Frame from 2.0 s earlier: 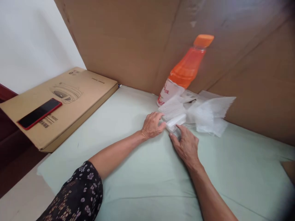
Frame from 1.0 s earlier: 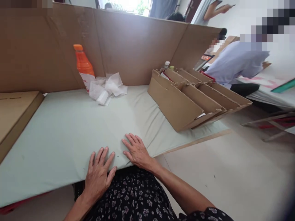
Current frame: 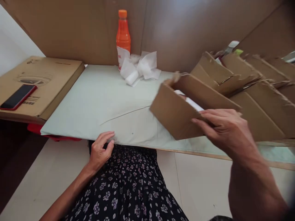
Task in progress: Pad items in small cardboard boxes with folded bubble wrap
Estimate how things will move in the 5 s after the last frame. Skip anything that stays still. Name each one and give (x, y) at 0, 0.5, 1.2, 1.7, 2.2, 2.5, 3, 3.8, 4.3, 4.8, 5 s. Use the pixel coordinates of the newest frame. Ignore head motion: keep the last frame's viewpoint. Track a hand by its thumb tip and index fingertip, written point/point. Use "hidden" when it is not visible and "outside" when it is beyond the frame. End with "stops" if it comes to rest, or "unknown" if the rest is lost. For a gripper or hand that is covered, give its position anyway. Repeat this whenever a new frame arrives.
small cardboard box with white carton: (189, 106) (139, 106) (142, 105) (140, 104) (141, 109) (130, 85) (128, 88) (128, 89) (127, 87) (130, 79) (129, 73)
flat bubble wrap strip: (147, 63) (147, 63) (147, 63) (147, 63) (147, 63) (147, 63) (147, 63) (149, 63) (169, 90) (167, 97) (167, 97)
left hand: (112, 139)/(115, 135) (106, 130)/(104, 122) (117, 119)/(115, 116) (116, 120)/(115, 112) (115, 115)/(112, 111) (115, 101)/(111, 99) (115, 103)/(112, 104) (115, 104)/(111, 104) (115, 103)/(110, 100) (118, 94)/(114, 92) (118, 87)/(114, 85)
right hand: (191, 117)/(190, 120) (169, 128)/(171, 118) (176, 114)/(174, 95) (149, 122)/(153, 101) (162, 119)/(161, 114) (153, 97)/(147, 98) (151, 73)/(152, 71) (155, 57)/(153, 57) (168, 104)/(168, 102) (144, 98)/(145, 91) (142, 90)/(142, 85)

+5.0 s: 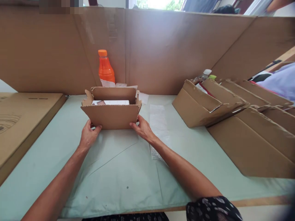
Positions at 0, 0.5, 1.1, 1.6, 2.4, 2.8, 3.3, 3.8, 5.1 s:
flat bubble wrap strip: (159, 128) (158, 131) (143, 151) (141, 150) (134, 155) (132, 159) (133, 172) (131, 168) hidden
left hand: (102, 124)/(98, 119) (117, 160)/(121, 153) (130, 173)/(134, 161) (130, 180)/(134, 160) (127, 164)/(130, 153) (123, 170)/(117, 153) (131, 178)/(124, 155) (123, 173)/(128, 150) (88, 113)/(74, 96)
right hand: (131, 123)/(131, 115) (161, 158)/(157, 150) (159, 177)/(154, 161) (147, 177)/(140, 175) (145, 173)/(141, 165) (140, 167)/(136, 162) (135, 170)/(135, 167) (138, 162)/(140, 162) (144, 93)/(143, 96)

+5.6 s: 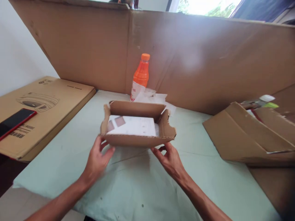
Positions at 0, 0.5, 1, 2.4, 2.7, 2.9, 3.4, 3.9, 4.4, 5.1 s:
small cardboard box with white carton: (136, 127) (107, 146) (98, 139) (45, 90) (60, 80) (68, 76) (78, 80) stops
small cardboard box with snack packets: (242, 136) (242, 136) (242, 136) (242, 136) (242, 136) (242, 136) (242, 136) (255, 140) (234, 188) (142, 130)
flat bubble wrap strip: (157, 130) (129, 161) (103, 165) hidden hidden hidden hidden hidden hidden hidden
left hand: (114, 145)/(110, 136) (81, 152)/(78, 147) (65, 172)/(73, 154) (60, 119)/(10, 103) (67, 95)/(40, 82) (74, 90)/(54, 76) (112, 134)/(111, 125) (116, 141)/(116, 134) (142, 166)/(142, 144) (124, 145)/(116, 134)
right hand: (153, 146)/(155, 145) (130, 197)/(128, 170) (123, 183)/(120, 160) (77, 95)/(84, 82) (97, 122)/(94, 115) (112, 130)/(108, 125) (114, 146)/(111, 140) (273, 145)/(273, 140) outside (178, 146)/(167, 135)

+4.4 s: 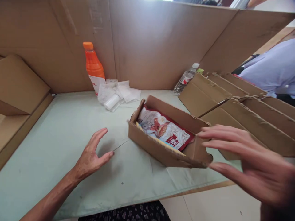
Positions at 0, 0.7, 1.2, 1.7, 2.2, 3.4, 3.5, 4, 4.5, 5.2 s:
small cardboard box with snack packets: (166, 133) (103, 117) (91, 120) (85, 118) (100, 100) (102, 100) (102, 100) (102, 100) (102, 100) (92, 96)
curled bubble wrap strip: (112, 103) hidden hidden (152, 123) (169, 135) (134, 147) (136, 148) (129, 161) (133, 161) (133, 161)
left hand: (111, 149)/(108, 130) (89, 138)/(82, 131) (78, 139)/(72, 131) (75, 142)/(72, 136) (89, 120)/(82, 113) (112, 156)/(100, 133) (125, 163)/(121, 138) (120, 173)/(121, 166) (91, 124)/(86, 116) (82, 117)/(74, 111)
right hand: (213, 152)/(203, 145) (135, 120)/(129, 115) (115, 100)/(111, 99) (139, 131)/(135, 124) (127, 119)/(125, 109) (149, 142)/(136, 136) (147, 136)/(135, 132) (135, 150)/(131, 147) (126, 120)/(128, 109) (118, 110)/(117, 103)

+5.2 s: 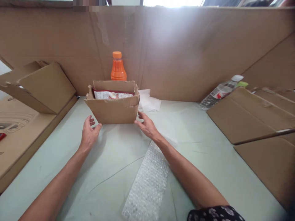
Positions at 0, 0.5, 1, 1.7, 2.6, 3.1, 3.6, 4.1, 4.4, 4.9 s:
small cardboard box with snack packets: (114, 103) (113, 102) (113, 102) (113, 102) (113, 102) (113, 102) (116, 101) (116, 133) (114, 138) (113, 130)
curled bubble wrap strip: (148, 181) (153, 180) (143, 157) (141, 162) (141, 160) (141, 188) (163, 172) (130, 145) (105, 124) (108, 132)
left hand: (100, 122)/(94, 115) (130, 193)/(142, 196) (128, 169)/(129, 169) (127, 177)/(133, 164) (127, 171)/(124, 155) (135, 185)/(131, 158) (105, 102)/(110, 98) (86, 155)/(94, 153) (79, 162)/(84, 164) (73, 153)/(51, 136)
right hand: (136, 120)/(136, 112) (168, 141)/(166, 136) (167, 156)/(163, 145) (150, 182)/(144, 174) (146, 173)/(141, 165) (143, 186)/(140, 167) (168, 171)/(168, 169) unknown

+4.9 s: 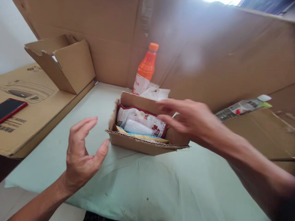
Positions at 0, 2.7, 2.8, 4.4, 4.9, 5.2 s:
small cardboard box with tissue packs: (263, 132) (263, 132) (263, 132) (116, 130) (118, 134) (111, 130)
bubble wrap sheet: (159, 94) (159, 94) (159, 94) (159, 94) (172, 90) (192, 154)
left hand: (106, 140)/(98, 121) (122, 154)/(123, 140) (131, 157)/(133, 148) (111, 148)/(101, 138) (103, 144)/(101, 132) (101, 144)/(100, 135)
right hand: (160, 119)/(159, 115) (153, 155)/(152, 150) (211, 144)/(211, 138) (163, 143)/(154, 140) (177, 95)/(175, 96) (209, 172)/(204, 165)

